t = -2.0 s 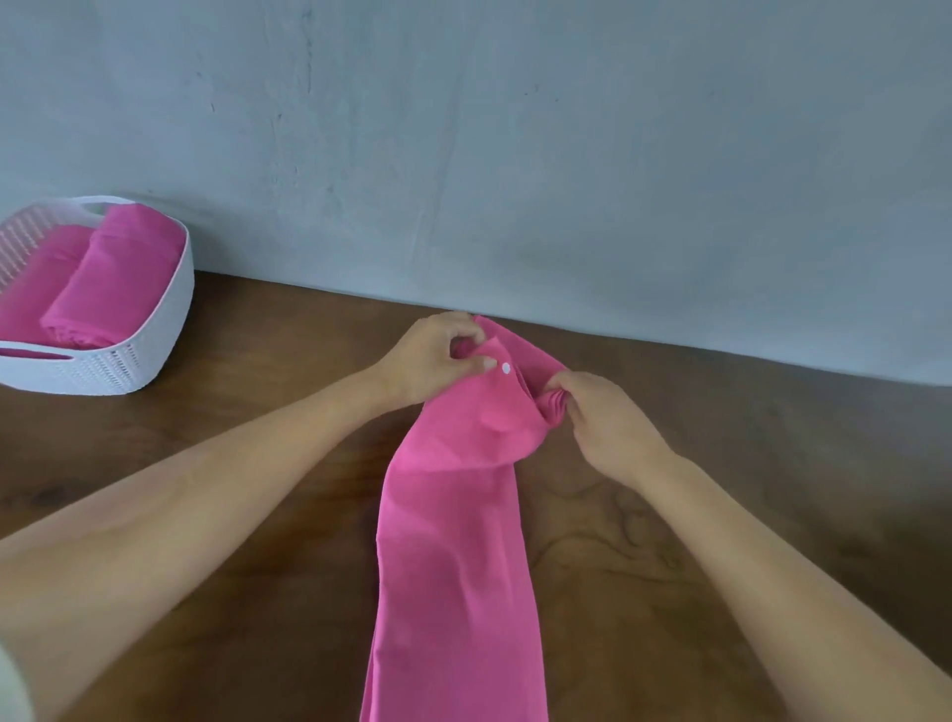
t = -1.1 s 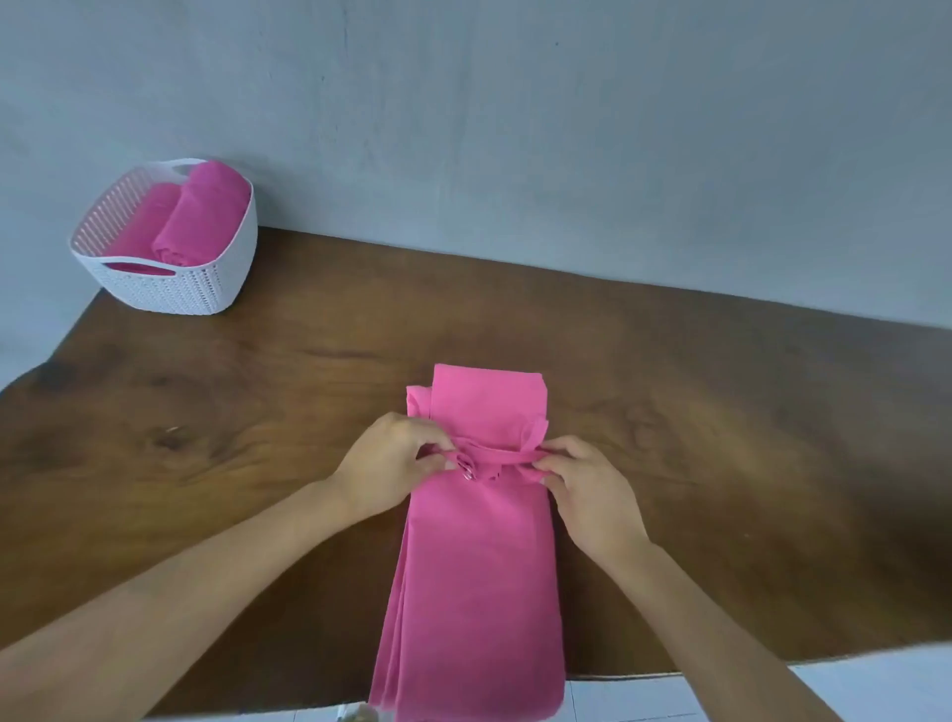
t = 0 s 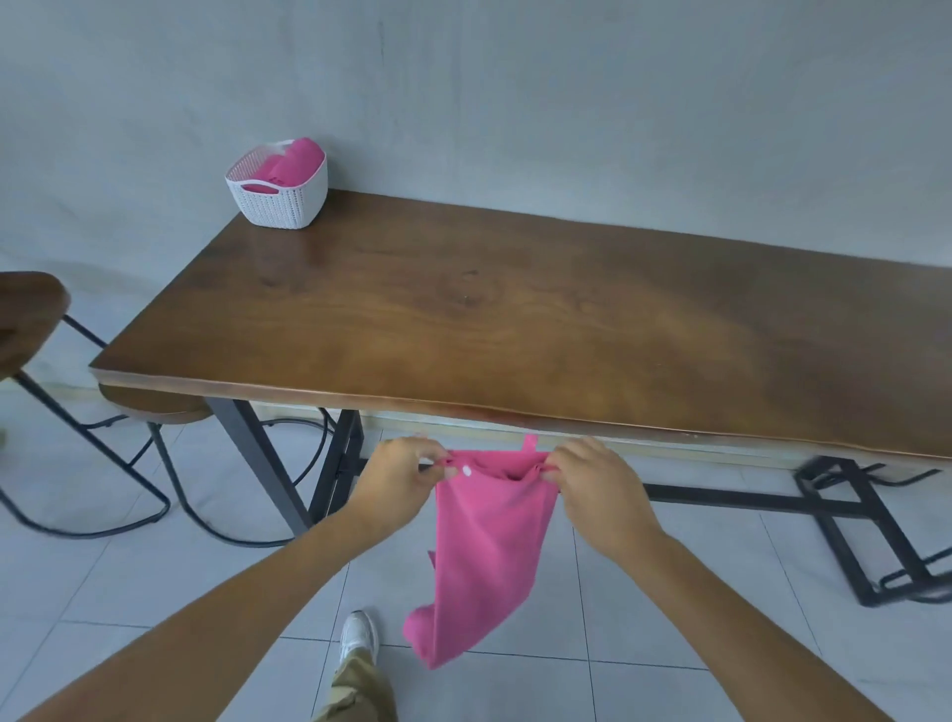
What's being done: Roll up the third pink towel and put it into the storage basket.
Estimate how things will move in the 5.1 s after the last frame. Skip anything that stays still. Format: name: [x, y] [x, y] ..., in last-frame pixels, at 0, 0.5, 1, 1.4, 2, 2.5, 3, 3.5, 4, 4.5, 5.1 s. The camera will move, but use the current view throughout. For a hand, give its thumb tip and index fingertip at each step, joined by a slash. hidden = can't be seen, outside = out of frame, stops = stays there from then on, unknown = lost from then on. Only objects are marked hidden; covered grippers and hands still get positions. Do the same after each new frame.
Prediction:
pink towel: [485, 554] [474, 553] [455, 487] [464, 494] [446, 498] [460, 460] [466, 423] [470, 408] [489, 394] [519, 375] [522, 360]
left hand: [460, 467]/[455, 475] [471, 449]/[464, 451] [451, 392]/[427, 387] [435, 359]/[413, 362] [455, 360]/[425, 358] [447, 360]/[423, 343] [449, 335]/[445, 338] [452, 320]/[443, 327] [470, 286]/[470, 276] [528, 296]/[516, 271] [532, 265]/[520, 245]
right hand: [550, 467]/[551, 482] [560, 451]/[585, 458] [531, 427]/[551, 434] [516, 398]/[533, 398] [548, 373]/[565, 377] [546, 381]/[558, 373] [529, 353]/[531, 353] [515, 344]/[520, 344] [522, 301]/[531, 313] [540, 265]/[551, 279] [546, 249]/[554, 271]

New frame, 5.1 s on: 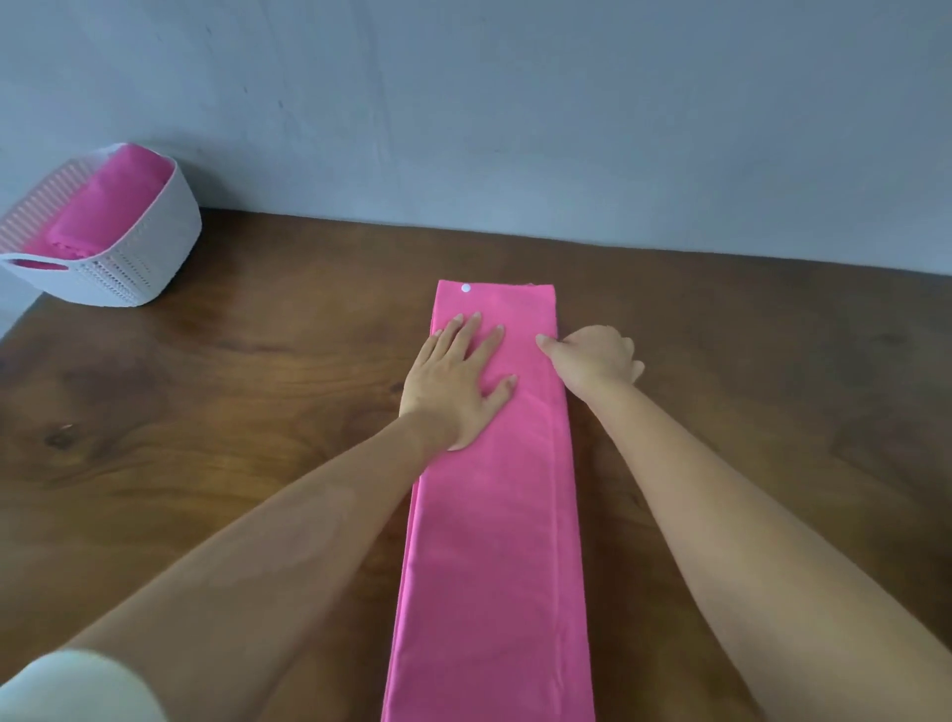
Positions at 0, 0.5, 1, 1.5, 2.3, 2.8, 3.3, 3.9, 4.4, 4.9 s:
pink towel: [491, 543] [496, 561] [497, 567] [503, 561] [581, 536] [591, 519] [604, 520] [600, 521] [578, 515] [569, 519]
left hand: [512, 373]/[497, 322] [514, 344]/[499, 299] [536, 376]/[552, 336] [532, 396]/[556, 364] [490, 379]/[486, 342] [449, 397]/[431, 360] [450, 398]/[430, 362] [569, 482]/[587, 436] [465, 446]/[464, 379] [353, 390]/[349, 333]
right hand: [541, 328]/[555, 359] [563, 475]/[573, 501] [577, 720]/outside outside [741, 581]/[808, 653] [761, 491]/[811, 533] [862, 518]/[899, 556] [625, 483]/[659, 447] [570, 488]/[623, 443] [577, 488]/[621, 444]

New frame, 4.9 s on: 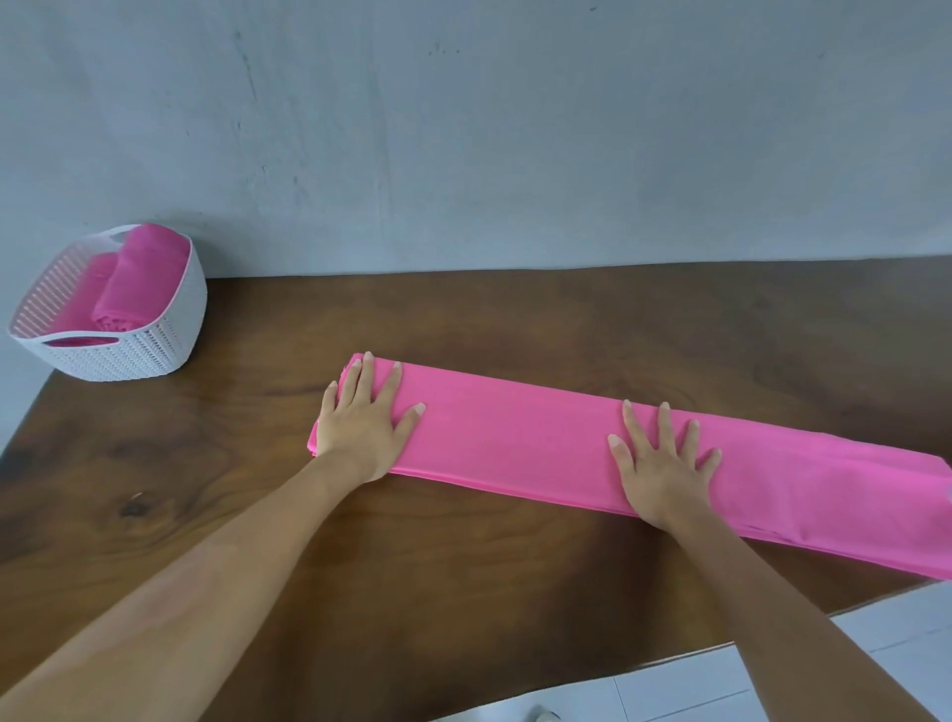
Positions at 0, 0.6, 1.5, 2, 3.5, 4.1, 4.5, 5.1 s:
pink towel: [617, 459] [629, 455] [694, 460] [701, 473] [773, 470] [874, 458] [873, 452] [928, 434]
left hand: [417, 402]/[393, 359] [594, 431]/[572, 388] [627, 436]/[591, 393] [623, 453]/[577, 417] [680, 583]/[611, 571] [838, 569]/[783, 597] outside/[892, 514] [948, 480]/[946, 480]
right hand: [616, 435]/[630, 401] [632, 433]/[650, 402] [858, 488]/[857, 439] [875, 471]/[853, 421] [862, 458]/[835, 415] [922, 497]/[860, 426] [941, 468]/[884, 418] outside/[948, 450]

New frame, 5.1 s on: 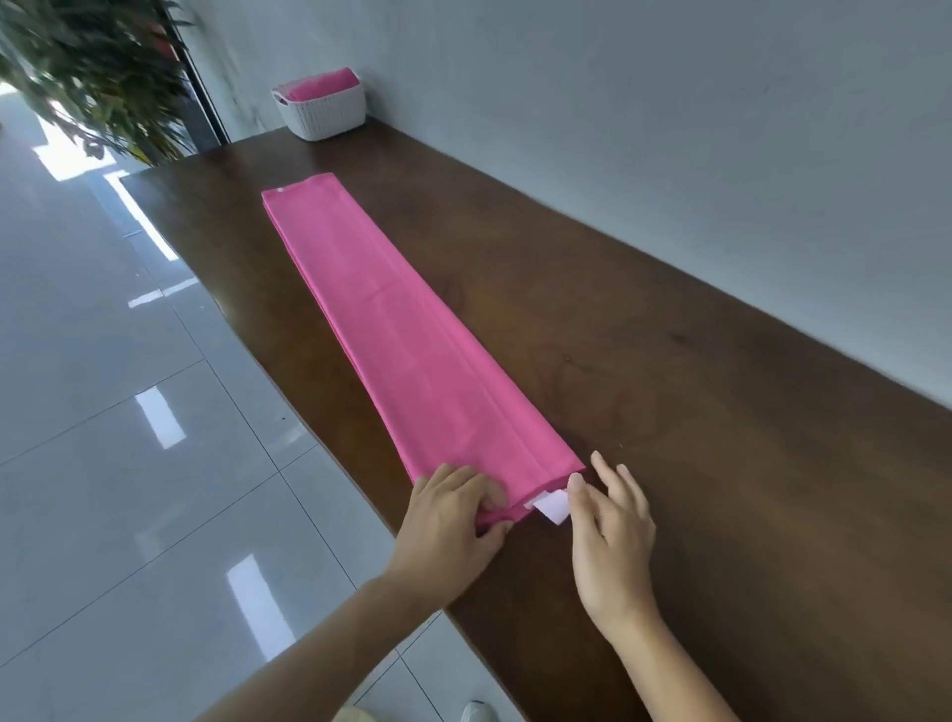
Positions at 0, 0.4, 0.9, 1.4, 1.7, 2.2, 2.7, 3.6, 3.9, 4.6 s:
pink towel: [397, 330] [398, 338] [384, 345] [383, 347] [381, 351] [384, 355] [381, 352] [374, 348] stops
left hand: [509, 522]/[500, 512] [501, 516]/[498, 509] [485, 518]/[486, 518] [477, 491]/[466, 491] [474, 484]/[470, 469] [470, 526]/[471, 500] [462, 507]/[458, 505] [424, 485]/[416, 474] [415, 498]/[419, 490] [404, 467]/[383, 476]
right hand: [577, 478]/[546, 508] [563, 490]/[540, 488] [528, 518]/[527, 486] [521, 487]/[516, 484] [519, 475]/[511, 469] [522, 500]/[505, 483] [518, 481]/[517, 475] [488, 450]/[504, 450] [498, 471]/[500, 460] [488, 432]/[493, 441]

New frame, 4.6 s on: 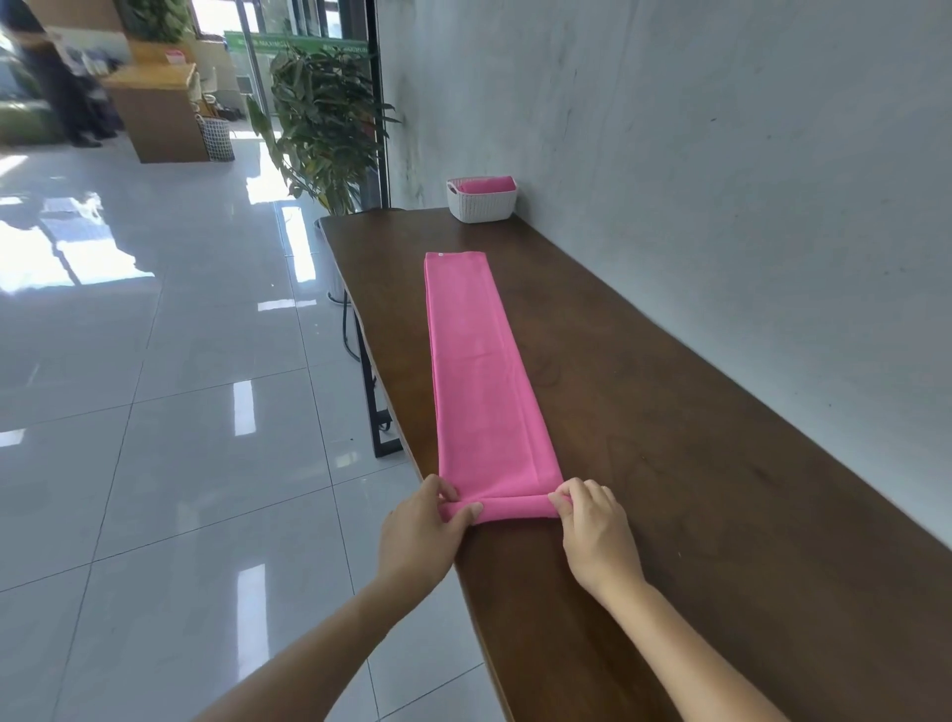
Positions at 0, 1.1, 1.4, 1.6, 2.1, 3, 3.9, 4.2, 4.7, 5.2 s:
pink towel: [482, 390] [480, 384] [478, 391] [477, 391] [476, 385] [472, 369] [465, 347] [462, 341] [459, 329] [453, 326]
left hand: [479, 498]/[459, 500] [473, 481]/[468, 484] [473, 474]/[447, 481] [471, 469]/[451, 467] [478, 487]/[464, 475] [469, 442]/[467, 440] [468, 404]/[460, 410] [464, 388]/[457, 390] [462, 380]/[458, 379] [457, 363]/[447, 375]
right hand: [559, 493]/[558, 506] [551, 505]/[552, 481] [555, 495]/[562, 496] [558, 481]/[564, 488] [555, 459]/[573, 462] [541, 443]/[551, 449] [529, 419]/[541, 407] [528, 393]/[537, 403] [521, 368]/[542, 400] [516, 361]/[519, 369]

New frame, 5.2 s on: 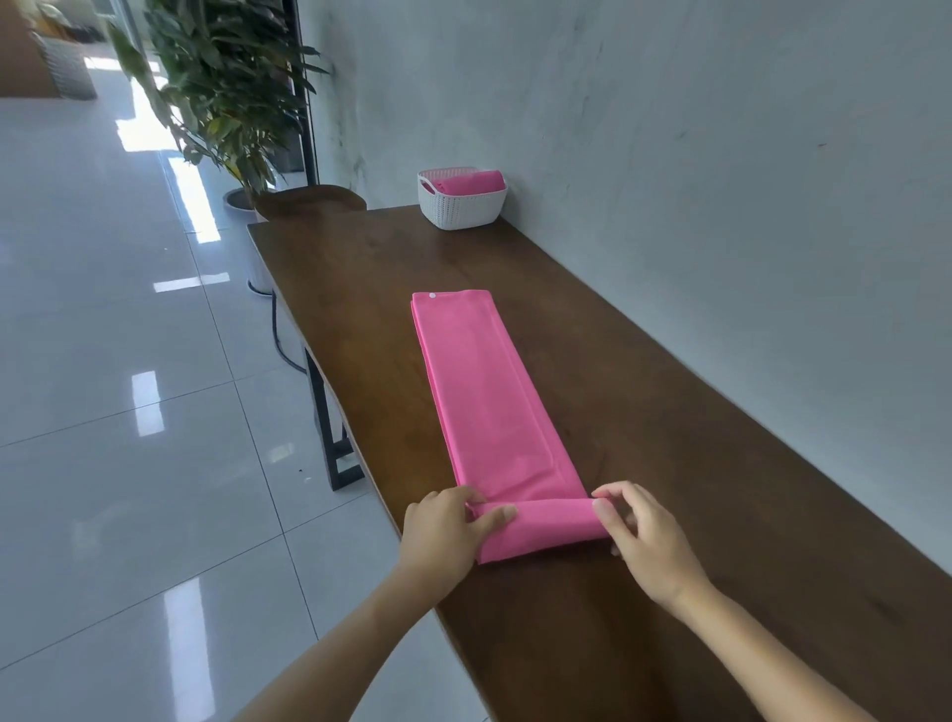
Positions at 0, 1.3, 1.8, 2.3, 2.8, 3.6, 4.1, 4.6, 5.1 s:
pink towel: [494, 435] [481, 414] [471, 419] [467, 410] [460, 412] [457, 421] [453, 421] [453, 437] [450, 426]
left hand: [515, 505]/[490, 507] [482, 466]/[466, 470] [455, 461]/[435, 459] [460, 489]/[432, 438] [455, 478]/[429, 456] [453, 499]/[435, 451] [448, 482]/[426, 451] [446, 464]/[429, 457] [440, 492]/[424, 423]
right hand: [597, 498]/[593, 498] [553, 447]/[568, 471] [528, 514]/[539, 470] [520, 454]/[530, 472] [512, 442]/[516, 446] [515, 437]/[518, 465] [517, 439]/[509, 444] [517, 456]/[513, 449] [500, 409]/[505, 427]

